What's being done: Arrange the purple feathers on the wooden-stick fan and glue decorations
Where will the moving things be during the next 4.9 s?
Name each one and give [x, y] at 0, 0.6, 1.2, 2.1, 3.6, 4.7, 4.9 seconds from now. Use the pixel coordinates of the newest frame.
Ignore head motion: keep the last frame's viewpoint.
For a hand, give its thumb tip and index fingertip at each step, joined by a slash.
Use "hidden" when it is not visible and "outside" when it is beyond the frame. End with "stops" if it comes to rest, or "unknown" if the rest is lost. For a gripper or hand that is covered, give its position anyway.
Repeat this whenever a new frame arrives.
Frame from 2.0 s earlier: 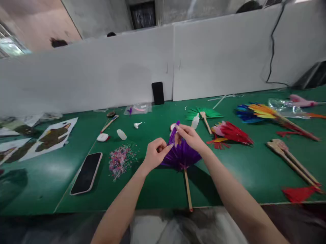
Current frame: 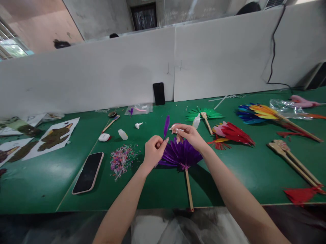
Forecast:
single purple feather: [166, 127] [166, 127] [168, 128] [173, 132] [175, 134] stops
left hand: [168, 139]/[161, 148] [168, 139]/[161, 148] [169, 140]/[162, 149] [173, 144]/[165, 152] stops
right hand: [176, 130]/[172, 130] [176, 129]/[174, 131] [176, 129]/[174, 130] [173, 131]/[174, 136] stops

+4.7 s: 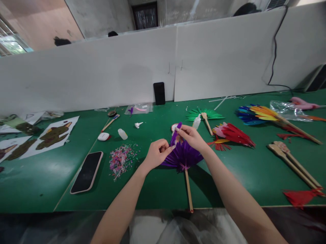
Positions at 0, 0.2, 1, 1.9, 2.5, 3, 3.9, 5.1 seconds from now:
single purple feather: [175, 134] [175, 134] [175, 134] [178, 132] [181, 136] [182, 135] [179, 135] [181, 136]
left hand: [175, 146]/[166, 154] [175, 146]/[165, 153] [175, 146]/[166, 153] [177, 148]/[168, 155] [177, 147]/[170, 155] [177, 151]/[174, 159] stops
right hand: [176, 130]/[178, 137] [174, 133]/[176, 136] [174, 132]/[175, 135] [171, 140]/[174, 137] [187, 126]/[189, 133] [177, 140]/[177, 141] [183, 129]/[181, 137] [179, 134]/[180, 138]

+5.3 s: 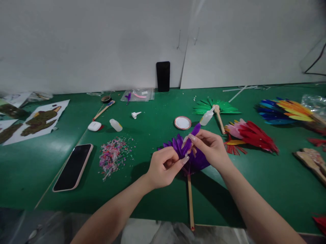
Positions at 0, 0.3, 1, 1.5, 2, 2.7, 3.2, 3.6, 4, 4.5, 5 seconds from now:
single purple feather: [191, 139] [192, 139] [192, 138] [192, 138] [190, 138] [198, 142] [216, 158] [193, 161] [184, 144] stops
left hand: [186, 158]/[174, 169] [186, 159]/[173, 168] [186, 158]/[174, 166] [186, 157]/[173, 166] [186, 156]/[173, 165] [186, 155]/[177, 164] [200, 188]/[188, 190] [200, 171]/[184, 175] [187, 138]/[181, 139] [190, 140]/[184, 140] [191, 142]/[186, 141]
right hand: [189, 137]/[188, 143] [193, 137]/[190, 143] [192, 136]/[191, 143] [195, 134]/[191, 144] [198, 131]/[192, 142] [229, 118]/[205, 130] [205, 166]/[199, 178] [184, 194]/[183, 203] [214, 200]/[204, 196] [193, 190]/[196, 165] [186, 189]/[186, 163]

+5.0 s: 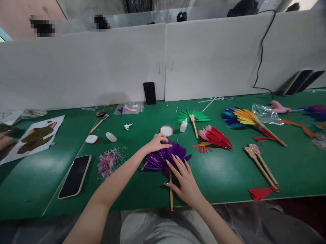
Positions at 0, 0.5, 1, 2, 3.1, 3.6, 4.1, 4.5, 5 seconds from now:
left hand: [172, 147]/[168, 146] [171, 148]/[167, 145] [158, 133]/[157, 133] [182, 202]/[200, 195] [181, 198]/[197, 193] [179, 200]/[198, 199] [178, 201]/[200, 198] [179, 201]/[196, 197] [190, 209]/[198, 206]
right hand: [167, 182]/[167, 162] [168, 181]/[167, 162] [168, 181]/[167, 161] [200, 168]/[205, 154] [200, 166]/[205, 152] [202, 169]/[207, 156] [203, 167]/[207, 154] [203, 166]/[208, 154] [202, 170]/[205, 157]

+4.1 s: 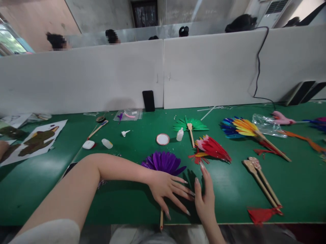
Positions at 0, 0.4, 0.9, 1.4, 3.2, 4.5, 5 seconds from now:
purple feather fan with wooden handle: [163, 166] [163, 166] [163, 166] [160, 175] [189, 189] [183, 172] [217, 190]
left hand: [167, 218]/[191, 217] [168, 218]/[187, 215] [175, 229]/[186, 226] [171, 208]/[164, 193] [162, 229]/[157, 243] [155, 197]/[157, 201] [160, 163]/[156, 162]
right hand: [196, 181]/[200, 167] [196, 180]/[201, 166] [195, 185]/[199, 170] [191, 192]/[191, 203] [167, 194]/[163, 200] [182, 184]/[184, 183] [189, 189]/[184, 198]

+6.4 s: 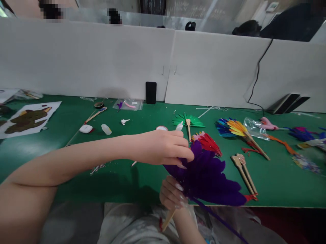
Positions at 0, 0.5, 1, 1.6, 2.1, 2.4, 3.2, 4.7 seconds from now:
purple feather fan with wooden handle: [201, 182] [194, 176] [186, 171] [178, 167] [169, 162] [166, 159] stops
single purple feather: [185, 163] [186, 155] hidden hidden hidden hidden hidden hidden
left hand: [182, 164]/[185, 165] [189, 163]/[200, 153] [164, 127]/[167, 128] [157, 144]/[171, 145] [150, 148]/[159, 150] [144, 147]/[156, 148] [145, 152]/[154, 149] [151, 150]/[148, 145]

